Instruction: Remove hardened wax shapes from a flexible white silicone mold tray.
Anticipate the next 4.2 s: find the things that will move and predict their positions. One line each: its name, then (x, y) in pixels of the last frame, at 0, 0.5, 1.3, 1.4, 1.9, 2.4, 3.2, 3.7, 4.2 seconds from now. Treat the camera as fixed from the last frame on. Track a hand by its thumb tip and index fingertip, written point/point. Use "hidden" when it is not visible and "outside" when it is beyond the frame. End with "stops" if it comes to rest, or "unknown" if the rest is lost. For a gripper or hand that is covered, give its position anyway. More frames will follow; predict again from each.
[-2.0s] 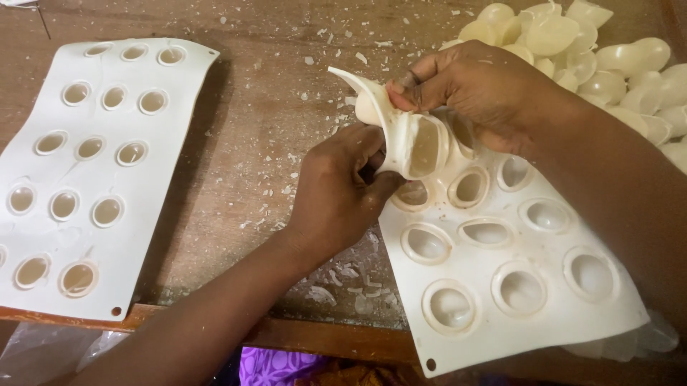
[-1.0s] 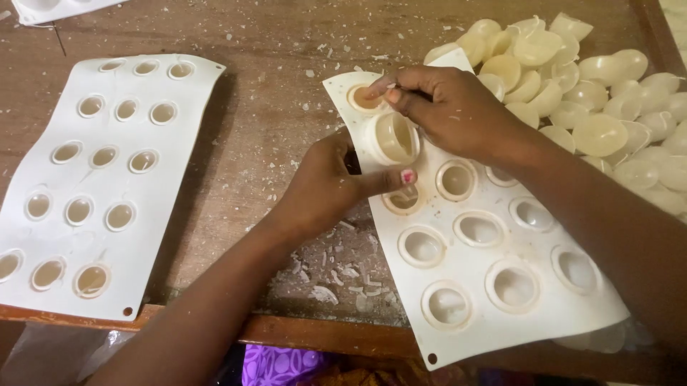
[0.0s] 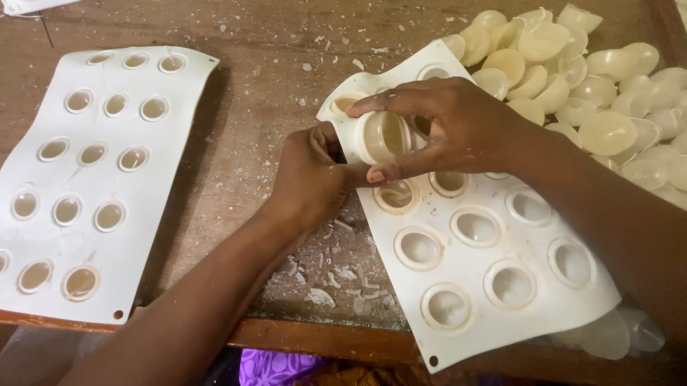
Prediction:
white silicone mold tray with stained cavities: (459, 195) (454, 191) (442, 188) (443, 186) (441, 189) (438, 187) (415, 182) stops
translucent cream wax shell: (385, 136) (394, 110) outside outside hidden hidden hidden hidden hidden
translucent cream wax shell: (395, 194) (393, 190) (379, 185) (379, 183) (377, 187) (373, 182) (353, 178) stops
left hand: (382, 175)/(373, 149) (387, 170)/(381, 152) (370, 155)/(365, 118) (365, 135)/(372, 123) (361, 121)/(369, 120) (359, 138)/(349, 115) (335, 136)/(335, 94) (348, 144)/(345, 103) (347, 126)/(337, 108)
right hand: (382, 190)/(354, 115) (402, 120)/(383, 104) outside (537, 11)/(544, 8) (500, 23)/(507, 64) (390, 146)/(387, 133) (394, 144)/(369, 134) (396, 151)/(368, 126) (386, 142)/(368, 123)

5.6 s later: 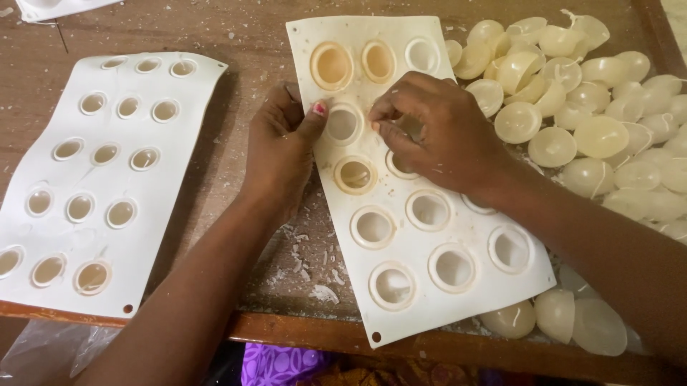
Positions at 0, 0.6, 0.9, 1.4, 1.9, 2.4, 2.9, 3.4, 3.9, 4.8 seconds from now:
white silicone mold tray with stained cavities: (414, 177) (415, 172) (416, 177) (419, 179) (412, 184) (414, 181) (423, 184) (423, 189) (408, 183) (409, 185)
translucent cream wax shell: (354, 175) (357, 176) (358, 179) (360, 176) (354, 186) (354, 182) (365, 186) (364, 193) (351, 194) (354, 196)
left hand: (322, 106)/(326, 100) (330, 115)/(327, 98) (331, 122)/(306, 78) (322, 115)/(308, 65) (315, 112)/(298, 60) (298, 104)/(302, 62) (327, 111)/(321, 61) (331, 96)/(325, 84) (309, 93)/(327, 91) (285, 64)/(342, 91)
right hand: (380, 134)/(379, 121) (401, 103)/(374, 92) (397, 110)/(367, 91) (384, 120)/(367, 103) (370, 139)/(347, 108) (368, 136)/(346, 105) (347, 102)/(329, 79) (370, 58)/(361, 58) (344, 113)/(336, 66) (334, 123)/(326, 68)

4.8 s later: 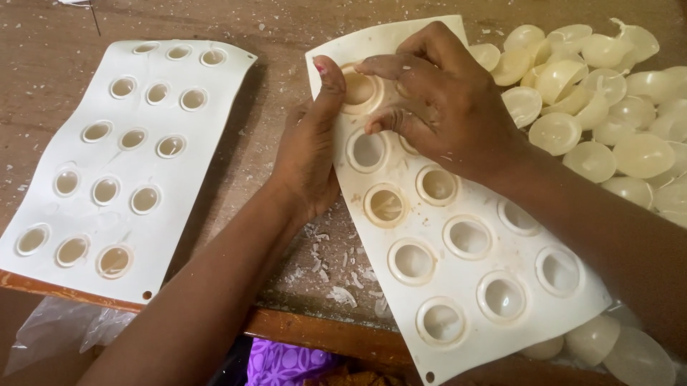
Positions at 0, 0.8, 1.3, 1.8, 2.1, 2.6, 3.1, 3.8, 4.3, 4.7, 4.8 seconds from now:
white silicone mold tray with stained cavities: (445, 197) (441, 192) (441, 193) (443, 195) (443, 195) (444, 197) (444, 195) (441, 191) (452, 140) (450, 156) (448, 156)
translucent cream wax shell: (385, 205) (384, 203) (384, 204) (384, 201) (383, 200) (383, 204) (387, 210) (384, 199) (403, 118) stops
left hand: (328, 64)/(379, 94) (316, 64)/(372, 88) (323, 72)/(363, 87) (303, 55)/(365, 87) (316, 66)/(352, 72) (357, 83)/(341, 80) (337, 87)/(351, 84) (337, 62)/(349, 55) (397, 150)/(385, 123) (396, 146)/(384, 127) (400, 145)/(383, 131)
right hand: (370, 128)/(368, 70) (373, 121)/(392, 92) (385, 117)/(391, 106) (372, 127)/(356, 72) (375, 125)/(382, 92) (382, 96)/(395, 30) (401, 75)/(400, 65) (396, 132)/(436, 102) (473, 6)/(480, 31) (431, 84)/(433, 65) (424, 106)/(427, 76)

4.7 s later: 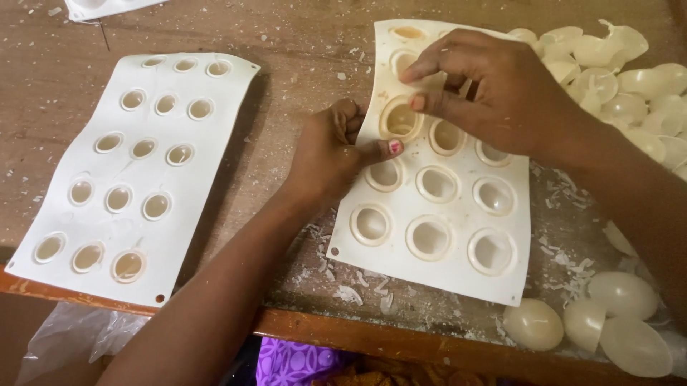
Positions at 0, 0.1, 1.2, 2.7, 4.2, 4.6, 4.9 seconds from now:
white silicone mold tray with stained cavities: (443, 155) (442, 156) (459, 170) (430, 156) stops
translucent cream wax shell: (400, 119) (401, 119) (437, 136) (413, 112) (547, 250) stops
left hand: (391, 147)/(379, 130) (395, 146)/(379, 133) (412, 166)/(414, 144) (383, 144)/(387, 125) (399, 160)/(387, 131) (399, 160)/(386, 133) (399, 157)/(380, 117)
right hand: (422, 87)/(423, 69) (417, 108)/(420, 80) (426, 89)/(432, 112) (421, 74)/(410, 66) (401, 125)/(393, 104) (400, 129)/(400, 116) (495, 114)/(524, 119)

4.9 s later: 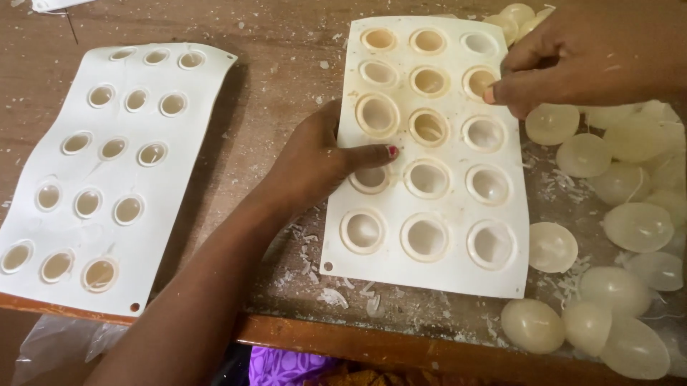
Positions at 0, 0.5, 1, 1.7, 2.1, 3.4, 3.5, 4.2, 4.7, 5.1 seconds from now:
white silicone mold tray with stained cavities: (428, 148) (427, 151) (426, 149) (428, 148) (425, 148) (422, 154) (421, 153) (408, 149) (418, 153) (417, 156)
left hand: (391, 154)/(371, 111) (385, 151)/(377, 133) (388, 160)/(377, 124) (383, 157)/(371, 111) (376, 139)/(369, 110) (381, 145)/(366, 116) (379, 147)/(363, 113) (381, 125)/(350, 75) (407, 120)/(400, 92) (405, 133)/(396, 107)
right hand: (494, 103)/(525, 108) (419, 133)/(413, 117) (473, 112)/(472, 97) (422, 166)/(426, 153) (433, 148)/(438, 143) (529, 90)/(535, 80) (519, 78)/(534, 69) (409, 99)/outside (435, 55)/(412, 37) (428, 69)/(417, 42)

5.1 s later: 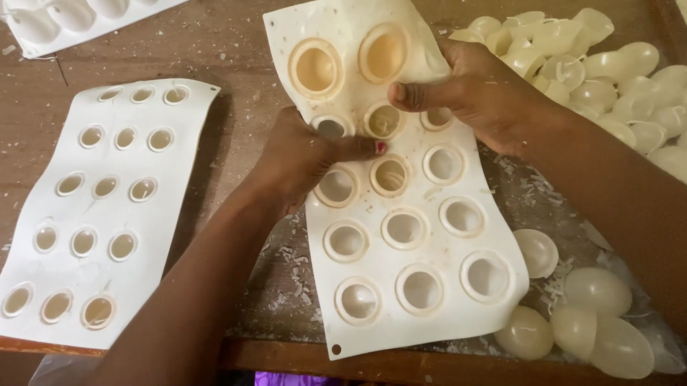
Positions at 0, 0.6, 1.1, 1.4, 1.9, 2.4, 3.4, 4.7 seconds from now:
white silicone mold tray with stained cavities: (392, 177) (397, 185) (400, 187) (401, 189) (405, 189) (398, 185) (410, 182) (408, 173)
left hand: (378, 155)/(369, 131) (380, 168)/(371, 134) (380, 171)/(375, 129) (382, 172)/(376, 128) (388, 169)/(381, 130) (367, 123)/(360, 115) (369, 113)/(369, 113) (371, 110)/(373, 104)
right hand: (392, 95)/(382, 70) (404, 89)/(397, 68) (400, 89)/(382, 109) (400, 103)/(384, 114) (401, 105)/(392, 95) (400, 80)/(370, 100) (397, 90)/(388, 92) (406, 94)/(393, 79)

